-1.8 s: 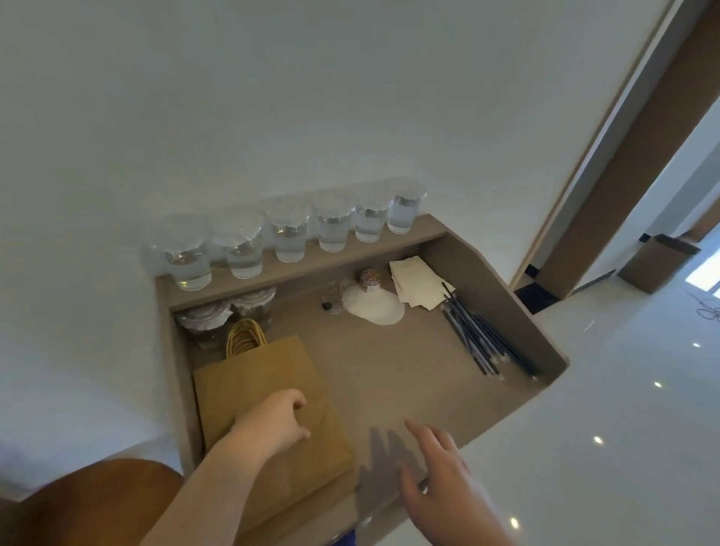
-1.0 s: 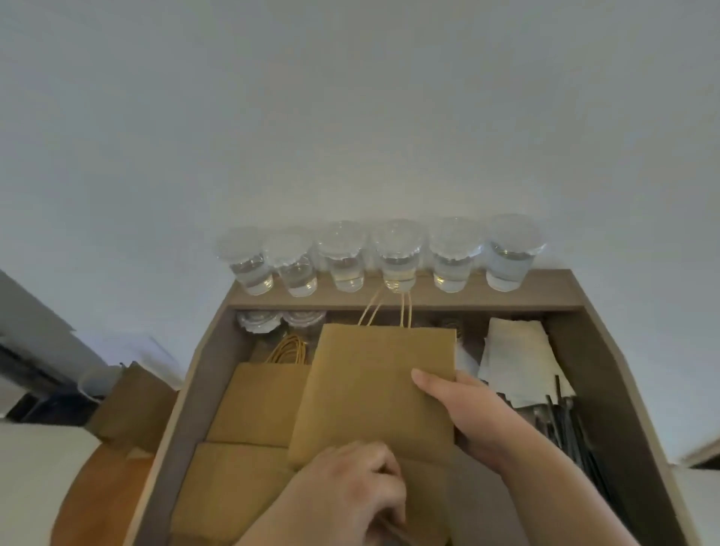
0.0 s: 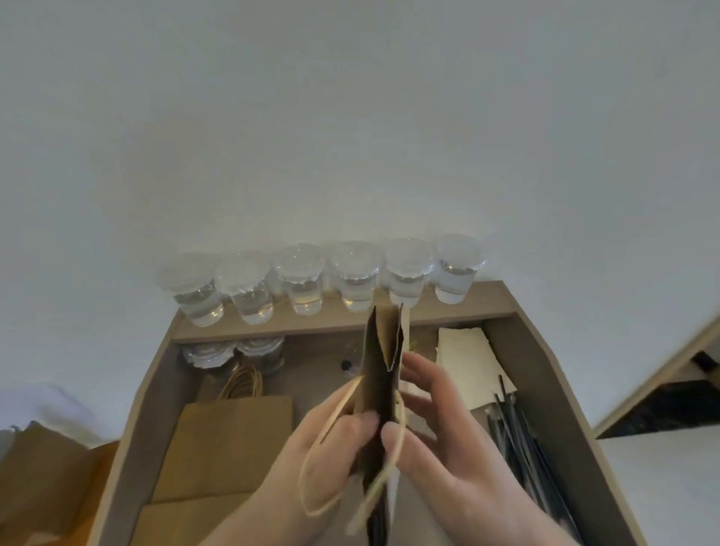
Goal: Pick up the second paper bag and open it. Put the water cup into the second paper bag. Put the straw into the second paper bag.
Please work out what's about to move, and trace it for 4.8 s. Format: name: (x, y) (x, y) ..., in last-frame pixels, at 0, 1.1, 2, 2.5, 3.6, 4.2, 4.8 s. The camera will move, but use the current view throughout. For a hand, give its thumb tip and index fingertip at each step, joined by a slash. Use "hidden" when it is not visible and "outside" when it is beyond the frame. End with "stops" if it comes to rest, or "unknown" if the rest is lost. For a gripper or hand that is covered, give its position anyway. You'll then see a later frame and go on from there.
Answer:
brown paper bag: (382, 405) (318, 433) (221, 460) (181, 472) (435, 490) (429, 497) (420, 474)
lidded clear water cup: (261, 352) hidden hidden (322, 374) (408, 417) (376, 443) (388, 456)
left hand: (391, 415)/(410, 405) (219, 396)/(252, 354) unknown
right hand: (377, 433)/(389, 356) (382, 389)/(356, 357) unknown

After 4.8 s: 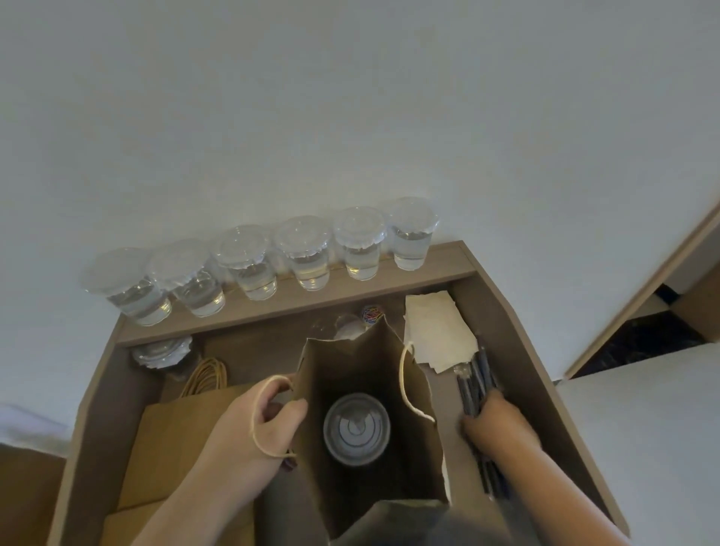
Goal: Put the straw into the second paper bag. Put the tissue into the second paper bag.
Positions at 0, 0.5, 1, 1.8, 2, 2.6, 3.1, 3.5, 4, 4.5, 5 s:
brown paper bag: (371, 450) (371, 446) (371, 446) (372, 429) (372, 424) (368, 415) (366, 425) (345, 366) (354, 472) (373, 447) (382, 427)
wrapped black straw: hidden (491, 379) (409, 312) (372, 426) (372, 426) (372, 426) (372, 426) (372, 426) (372, 426) hidden hidden
white tissue: (440, 330) (440, 330) (440, 330) (440, 330) (440, 330) (440, 330) (430, 325) (266, 412) (348, 431) (357, 409) (357, 409)
left hand: (305, 396)/(312, 404) (309, 394)/(312, 394) (308, 393)/(311, 396) (302, 394)/(305, 392) (309, 388)/(312, 381) (299, 395)/(300, 373) (299, 403)/(305, 389) (295, 408)/(295, 409) (302, 399)/(309, 392) (325, 381)/(331, 354) (307, 457)/(319, 430)
right hand: (464, 417)/(478, 411) (474, 413)/(479, 413) (446, 349)/(418, 317) (385, 201)/(388, 233) (406, 211)/(394, 240) (413, 358)/(421, 323) (439, 301)/(442, 317) (302, 411)/(310, 427) (311, 389)/(305, 353) outside/(389, 515) (410, 487)/(418, 451)

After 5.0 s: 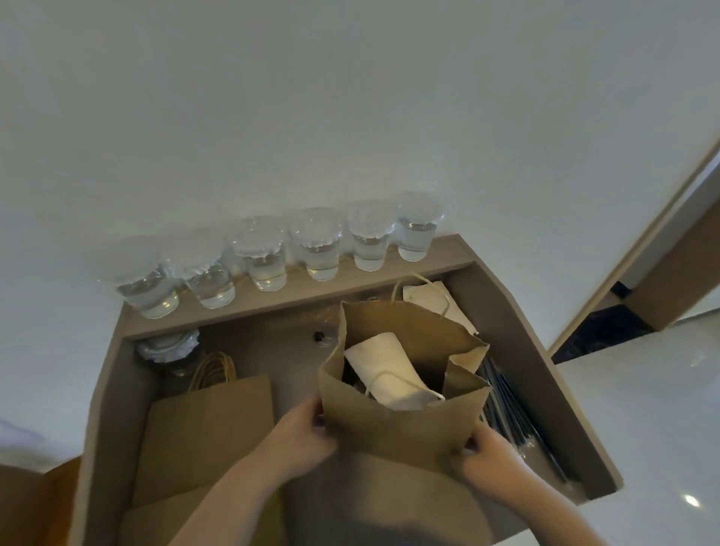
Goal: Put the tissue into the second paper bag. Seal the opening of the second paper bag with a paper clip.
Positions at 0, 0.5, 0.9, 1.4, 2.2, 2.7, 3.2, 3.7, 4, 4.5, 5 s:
brown paper bag: (403, 405) (400, 417) (406, 411) (398, 407) (395, 405) (382, 407) (388, 408) (388, 417) (390, 422) (385, 434) (385, 434)
pink paper clip: hidden hidden hidden hidden hidden hidden hidden hidden (375, 306) (360, 338) (368, 350)
left hand: (334, 437)/(344, 410) (354, 438)/(355, 428) (358, 430)/(319, 391) (362, 395)/(361, 387) (352, 372)/(347, 381) (347, 390)/(346, 380) (349, 393)/(346, 379) (351, 406)/(345, 388) (345, 417)/(343, 387) (353, 348)/(353, 340) (365, 350)/(368, 353)
right hand: (433, 458)/(435, 426) (451, 422)/(443, 404) (443, 376)/(445, 322) (424, 369)/(412, 361) (389, 307)/(377, 305) (382, 303)/(381, 311) (384, 302)/(386, 312) (375, 306)/(375, 313) (380, 303)/(378, 312) (364, 338)/(363, 341) (372, 356)/(376, 361)

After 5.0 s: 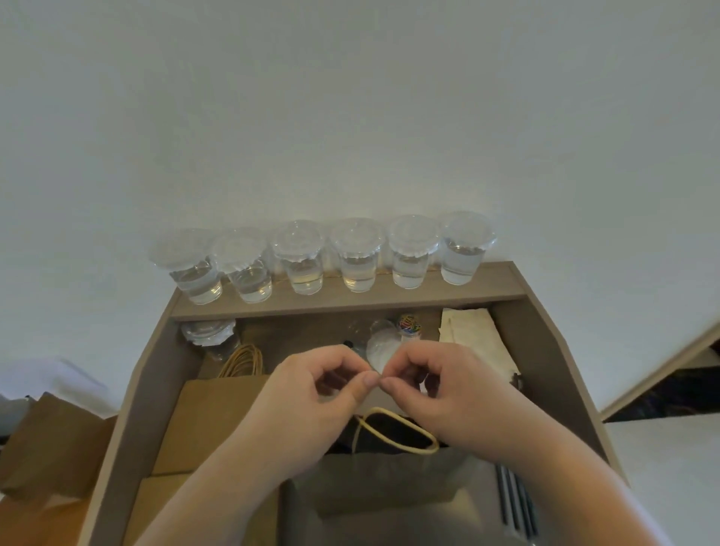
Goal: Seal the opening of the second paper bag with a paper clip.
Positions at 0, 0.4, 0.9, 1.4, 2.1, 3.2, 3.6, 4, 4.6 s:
brown paper bag: (382, 475) (382, 475) (394, 473) (383, 478) (380, 466) outside outside hidden outside
pink paper clip: (379, 378) (374, 375) hidden hidden hidden (423, 530) (423, 530) (423, 530) hidden
left hand: (375, 378)/(377, 382) (365, 379)/(379, 377) (400, 438)/(374, 426) (386, 417)/(374, 424) (357, 416)/(362, 409) outside/(318, 543) unknown
right hand: (381, 386)/(385, 392) (380, 373)/(380, 379) (385, 404)/(398, 412) (379, 414)/(386, 411) (370, 389)/(355, 352) (518, 530)/(472, 499) unknown

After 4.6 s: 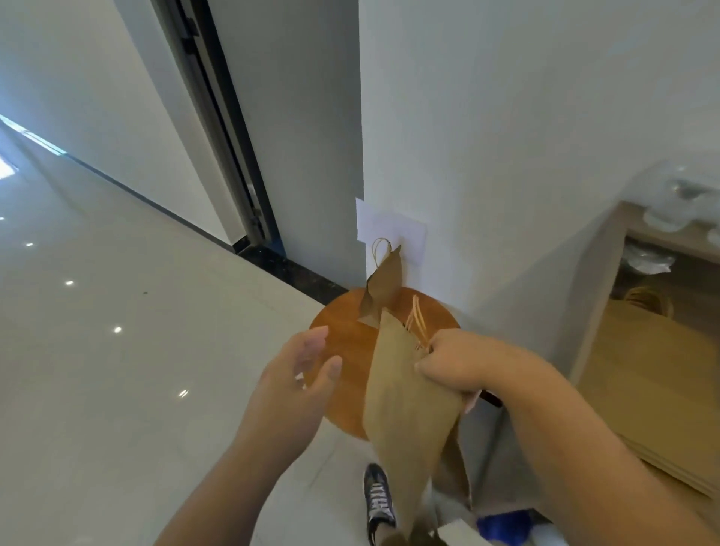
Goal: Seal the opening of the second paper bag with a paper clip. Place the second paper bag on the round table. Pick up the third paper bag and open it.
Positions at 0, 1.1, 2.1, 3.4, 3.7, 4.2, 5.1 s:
brown paper bag: (414, 422) (400, 293) (409, 294) stops
brown paper bag: (652, 388) (652, 388) (652, 388) (652, 388) (652, 388) (693, 382) outside
left hand: (337, 347)/(328, 323) (296, 235)/(300, 223) (436, 322)/(476, 245) outside outside outside/(719, 398) outside
right hand: (426, 361)/(431, 380) (392, 273)/(404, 287) (509, 398)/(593, 397) outside outside unknown

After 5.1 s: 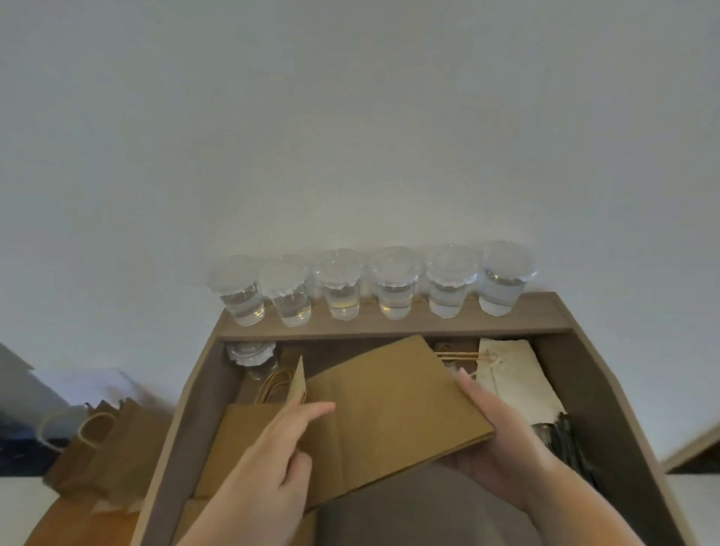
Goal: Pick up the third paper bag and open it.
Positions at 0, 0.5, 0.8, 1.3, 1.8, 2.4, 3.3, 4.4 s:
brown paper bag: (382, 417) (460, 413) (417, 425) (419, 409) (419, 424) (420, 428) (410, 451) (393, 468)
left hand: (305, 438)/(340, 396) (351, 464)/(399, 400) (412, 432)/(406, 385) (410, 461)/(424, 417) (437, 499)/(427, 422) (431, 496)/(422, 418) (410, 467)/(414, 431) (310, 437)/(334, 386)
right hand: (460, 369)/(423, 383) (500, 393)/(459, 378) (425, 436)/(409, 385) (404, 445)/(412, 436) (398, 469)/(419, 442) (411, 467)/(421, 441) (406, 467)/(398, 407) (468, 451)/(447, 424)

